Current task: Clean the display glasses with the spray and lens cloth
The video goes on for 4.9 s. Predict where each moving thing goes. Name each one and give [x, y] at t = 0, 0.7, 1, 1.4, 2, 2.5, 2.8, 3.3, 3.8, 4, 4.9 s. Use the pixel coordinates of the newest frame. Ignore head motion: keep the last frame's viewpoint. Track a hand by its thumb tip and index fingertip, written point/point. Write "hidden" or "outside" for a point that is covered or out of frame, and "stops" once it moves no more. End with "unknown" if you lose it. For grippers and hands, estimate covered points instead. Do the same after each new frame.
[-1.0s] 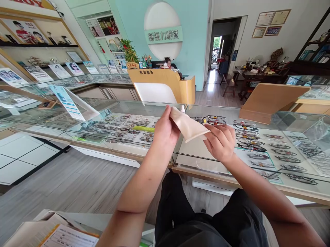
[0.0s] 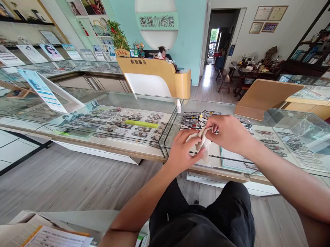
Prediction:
beige lens cloth: [203, 142] [205, 142] [204, 144] [199, 146] [192, 149] [188, 152] [190, 148] [201, 138] [195, 134] [194, 140] [192, 148]
left hand: [203, 149]/[203, 143] [205, 150]/[202, 143] [200, 148]/[198, 144] [192, 139]/[187, 142] [184, 136]/[177, 143] [185, 134]/[178, 138] [183, 135]/[177, 138] [197, 121]/[188, 121] [184, 117]/[178, 116] [176, 128]/[179, 128] [180, 132]/[176, 140]
right hand: [210, 132]/[209, 133] [215, 131]/[215, 132] [215, 131]/[216, 133] [217, 139]/[214, 140] [208, 139]/[211, 143] [204, 151]/[209, 154] [207, 145]/[211, 147] [217, 121]/[217, 120] [207, 131]/[203, 137] [203, 134]/[203, 138] [206, 145]/[210, 151]

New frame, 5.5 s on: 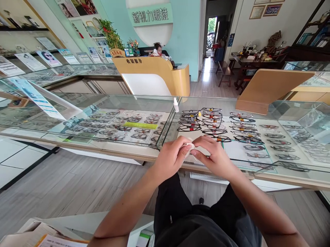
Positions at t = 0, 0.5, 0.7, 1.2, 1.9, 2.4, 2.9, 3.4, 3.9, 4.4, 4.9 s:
beige lens cloth: [189, 148] [179, 142] [164, 116] [160, 106] [160, 117] [164, 113] stops
small white spray bottle: [176, 105] [176, 105] [176, 105] [176, 105] [176, 105] [176, 105] [174, 97] [195, 100] [200, 105] [177, 106] [162, 106]
black round-framed glasses: [211, 117] [211, 117] [211, 117] [206, 115] [208, 106] [218, 98] [219, 95] [214, 98] [212, 99] [217, 98] [216, 100]
left hand: [190, 145]/[189, 149] [168, 128]/[167, 138] [162, 111]/[159, 119] [154, 103]/[152, 108] [162, 128]/[155, 121] [172, 107]/[163, 101] [180, 101]/[178, 100] [188, 90]/[196, 106] [204, 105]/[200, 112] unknown
right hand: [192, 153]/[192, 151] [195, 145]/[199, 150] [207, 126]/[207, 127] [207, 124]/[206, 127] [210, 111]/[212, 114] [221, 101]/[223, 105] [220, 100]/[220, 103] [213, 105]/[214, 108] [211, 105]/[212, 108] [218, 101]/[218, 105] [218, 102]/[219, 104]

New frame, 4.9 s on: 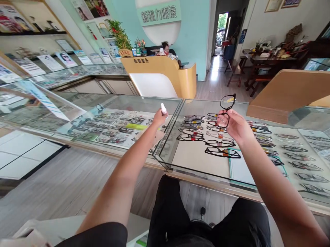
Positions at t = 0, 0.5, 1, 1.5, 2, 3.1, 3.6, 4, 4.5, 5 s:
beige lens cloth: [157, 139] [145, 142] [131, 149] [127, 155] hidden [226, 132] [229, 136] [230, 127] [230, 128] [234, 135]
black round-framed glasses: [225, 111] [223, 113] [221, 115] [219, 117] [219, 117] [233, 114] [222, 120] [225, 115] [224, 116] [227, 117]
left hand: [168, 114]/[167, 112] [160, 133]/[161, 126] [151, 157]/[153, 141] [150, 161]/[155, 145] [132, 136]/[135, 139] [192, 107]/[190, 115] [197, 110]/[193, 119] [198, 111]/[193, 120] [193, 114]/[195, 113] [195, 118]/[200, 122]
right hand: [227, 111]/[228, 113] [225, 115]/[226, 115] [223, 116]/[224, 118] [221, 118]/[222, 119] [221, 118]/[223, 119] [237, 115]/[234, 116] [229, 121]/[225, 120] [229, 116]/[228, 120] [227, 117]/[226, 120] [231, 119]/[229, 120]

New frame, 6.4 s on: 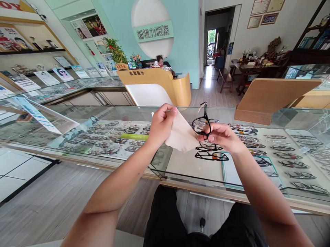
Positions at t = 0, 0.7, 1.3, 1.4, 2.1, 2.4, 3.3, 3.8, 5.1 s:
beige lens cloth: [180, 132] [188, 138] [199, 134] [199, 137] [199, 137] [199, 137] [200, 118] [202, 120] [209, 127]
black round-framed glasses: [203, 133] [202, 124] [206, 121] [206, 121] [207, 121] [208, 121] [205, 106] [209, 108] [213, 115]
left hand: [177, 108]/[174, 116] [194, 120]/[192, 123] [202, 132]/[204, 135] [201, 129]/[202, 135] [207, 132]/[201, 131] [209, 135]/[204, 134] [205, 117]/[204, 118] [207, 119]/[205, 119] [212, 124]/[211, 122]
right hand: [208, 139]/[208, 137] [206, 123]/[206, 128] [208, 122]/[207, 125] [208, 123]/[208, 125] [209, 123]/[209, 125] [210, 122]/[210, 125] [206, 120]/[208, 122] [207, 121]/[207, 121] [213, 115]/[211, 117]

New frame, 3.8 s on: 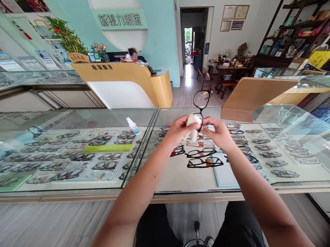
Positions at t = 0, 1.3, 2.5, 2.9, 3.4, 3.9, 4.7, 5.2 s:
beige lens cloth: [193, 126] [201, 132] [202, 133] [201, 135] [204, 134] [203, 135] [203, 132] [200, 136]
black round-framed glasses: [200, 111] [205, 119] [206, 118] [207, 119] [208, 119] [207, 119] [207, 118] [203, 120]
left hand: [200, 125]/[196, 124] [205, 129]/[202, 126] [205, 129]/[194, 133] [206, 132]/[203, 131] [209, 137]/[206, 128] [210, 136]/[205, 128] [212, 134]/[207, 128] [206, 126]/[201, 123]
right hand: [199, 127]/[199, 126] [206, 120]/[203, 121] [208, 119]/[206, 120] [209, 120]/[208, 123] [209, 120]/[208, 123] [209, 120]/[208, 123] [209, 119]/[207, 123] [206, 121]/[204, 127]

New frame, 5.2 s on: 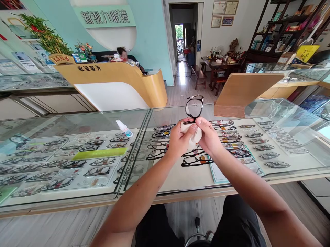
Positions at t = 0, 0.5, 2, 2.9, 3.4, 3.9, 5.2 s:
beige lens cloth: [192, 134] [193, 133] [191, 134] [193, 135] [189, 135] [183, 127] [181, 123]
black round-framed glasses: [194, 119] [198, 117] [196, 119] [198, 117] [195, 120] [198, 121] [189, 128]
left hand: [196, 124]/[193, 121] [196, 126]/[198, 125] [191, 122]/[193, 123] [192, 125]/[195, 128] [190, 121]/[193, 126] [176, 113]/[182, 118] [186, 120]/[185, 117]
right hand: [196, 119]/[195, 125] [199, 118]/[200, 122] [196, 120]/[195, 123] [200, 117]/[199, 120] [196, 120]/[196, 123] [200, 119]/[200, 123] [190, 128]/[190, 130]

